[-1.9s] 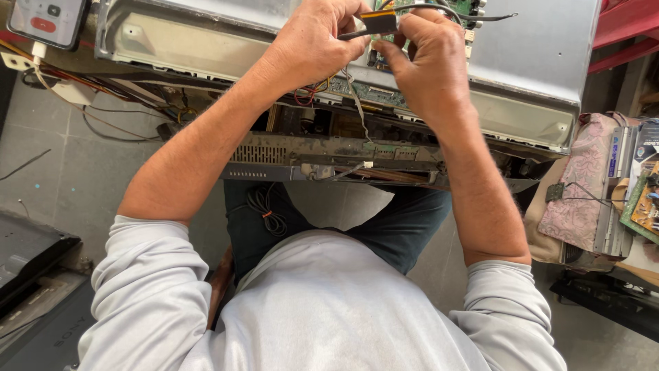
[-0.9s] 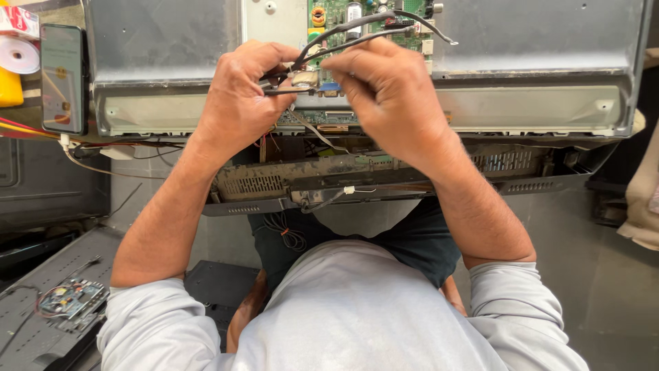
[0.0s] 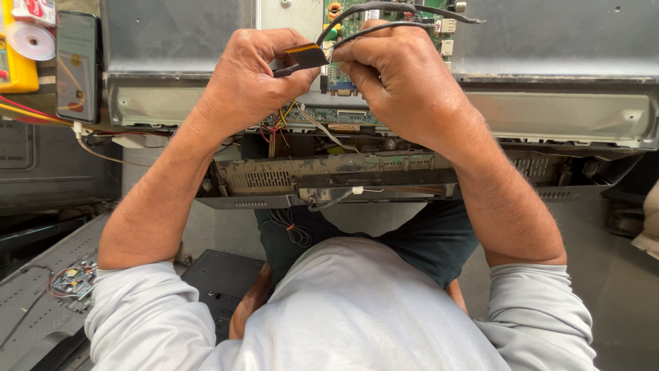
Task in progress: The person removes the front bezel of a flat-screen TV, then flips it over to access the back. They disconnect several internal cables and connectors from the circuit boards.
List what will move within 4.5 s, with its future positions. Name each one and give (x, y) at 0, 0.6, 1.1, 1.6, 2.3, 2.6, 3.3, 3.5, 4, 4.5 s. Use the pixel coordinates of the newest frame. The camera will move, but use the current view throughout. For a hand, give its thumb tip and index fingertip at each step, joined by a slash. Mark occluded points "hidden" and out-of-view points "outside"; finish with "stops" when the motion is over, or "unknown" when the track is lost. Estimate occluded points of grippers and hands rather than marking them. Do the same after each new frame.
black display cable with flat connector: (306, 56) (315, 27) hidden hidden (288, 157) stops
grey TV bezel with speaker grilles: (371, 180) (371, 180) (371, 180) (371, 180) (371, 180) (371, 180) (366, 136) (366, 141) (386, 150) (371, 175)
short cable with white plug: (356, 191) (356, 191) (356, 191) (356, 191) (311, 197) (276, 201) (284, 74) (286, 78) (282, 114) (296, 178)

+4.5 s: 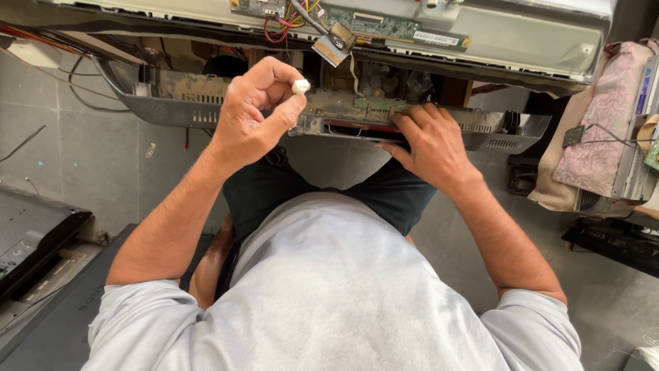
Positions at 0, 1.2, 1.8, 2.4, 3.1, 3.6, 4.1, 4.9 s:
black display cable with flat connector: (335, 44) outside (368, 67) (388, 8) outside (378, 2) (380, 11) (385, 2)
grey TV bezel with speaker grilles: (350, 113) (324, 102) stops
short cable with white plug: (301, 87) (278, 12) (319, 46) (325, 31) (335, 43) (337, 40) (346, 42) (366, 37)
left hand: (302, 98)/(298, 91) (284, 28)/(283, 28) (331, 58)/(335, 38) (345, 25)/(343, 33) (348, 38)/(342, 8) (349, 35)/(346, 12) (355, 41)/(353, 23) (362, 33)/(361, 8)
right hand: (384, 144)/(399, 119) outside (401, 44)/(373, 43) (400, 11)/outside (395, 1)/outside outside/(398, 2) (393, 12)/(399, 14) (400, 4)/(403, 3)

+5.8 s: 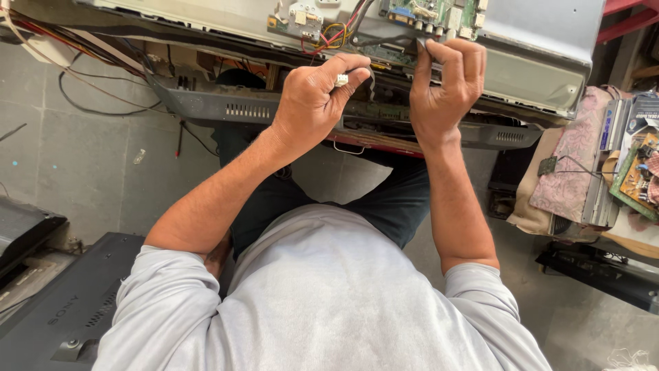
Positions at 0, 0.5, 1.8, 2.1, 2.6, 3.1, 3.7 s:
black display cable with flat connector: (414, 43) (416, 53) (407, 29) (409, 28) (403, 26) (411, 29) (411, 29)
short cable with white plug: (341, 79) (361, 66) (372, 37) (374, 37) (375, 27) (363, 53) (335, 84)
left hand: (365, 76)/(366, 63) (376, 58)/(380, 36) (373, 37)/(371, 11) (374, 36)/(374, 15) (375, 24)/outside (387, 44)/(384, 36) (351, 84)/(345, 76)
right hand: (420, 42)/(427, 45) (427, 51)/(429, 58) (411, 35)/(413, 35) (416, 40)/(420, 35) (407, 34)/(409, 28) (479, 33)/(475, 58) (504, 24)/(500, 23)

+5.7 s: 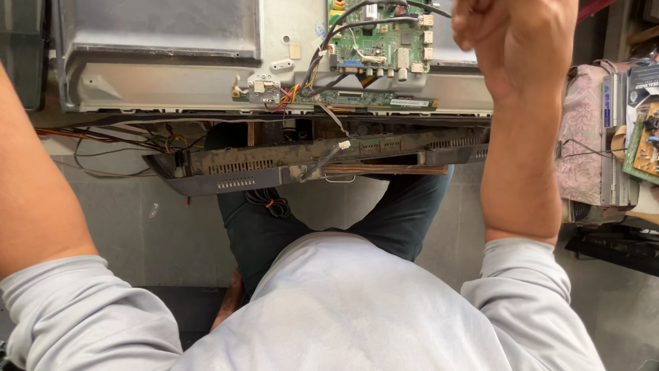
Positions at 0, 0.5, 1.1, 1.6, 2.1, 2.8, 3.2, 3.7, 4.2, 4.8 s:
long screwdriver: hidden hidden outside outside outside outside outside (533, 36) (510, 48) (486, 46)
black ground wire: (438, 11) (438, 11) (438, 11) (438, 11) (438, 11) (438, 11) (442, 11) (424, 36) (420, 53) (420, 54)

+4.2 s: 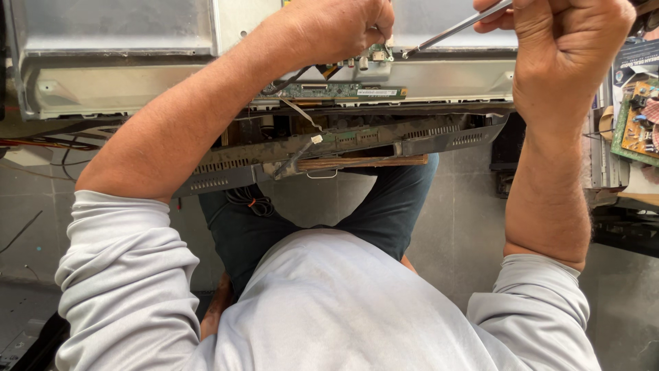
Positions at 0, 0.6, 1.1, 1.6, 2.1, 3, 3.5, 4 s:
long screwdriver: (458, 28) (436, 27) (423, 31) (410, 28) (406, 30) (406, 38) (404, 34) (416, 27)
black ground wire: (385, 41) (385, 43) (384, 41) (384, 37) (385, 39) (380, 39) (376, 31) (372, 25)
left hand: (384, 36)/(384, 34) (382, 39)/(383, 37) (383, 41)/(385, 35) (386, 41)/(380, 37) (388, 44)/(381, 36) (381, 42)/(378, 31) (370, 21)/(359, 14) (347, 10)/(355, 0)
right hand: (535, 0)/outside (484, 2)/(467, 2) (467, 4)/(450, 12) outside outside (420, 15)/(412, 27) outside/(413, 10) outside

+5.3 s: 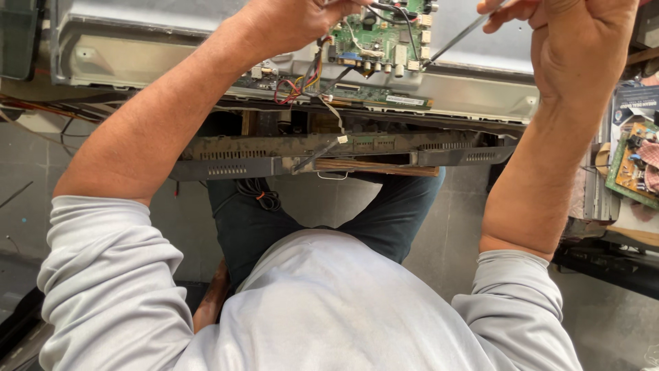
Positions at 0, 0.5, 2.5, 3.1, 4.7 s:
long screwdriver: (460, 36) (465, 33) hidden (497, 34) (497, 34)
right hand: outside/(522, 17) outside unknown

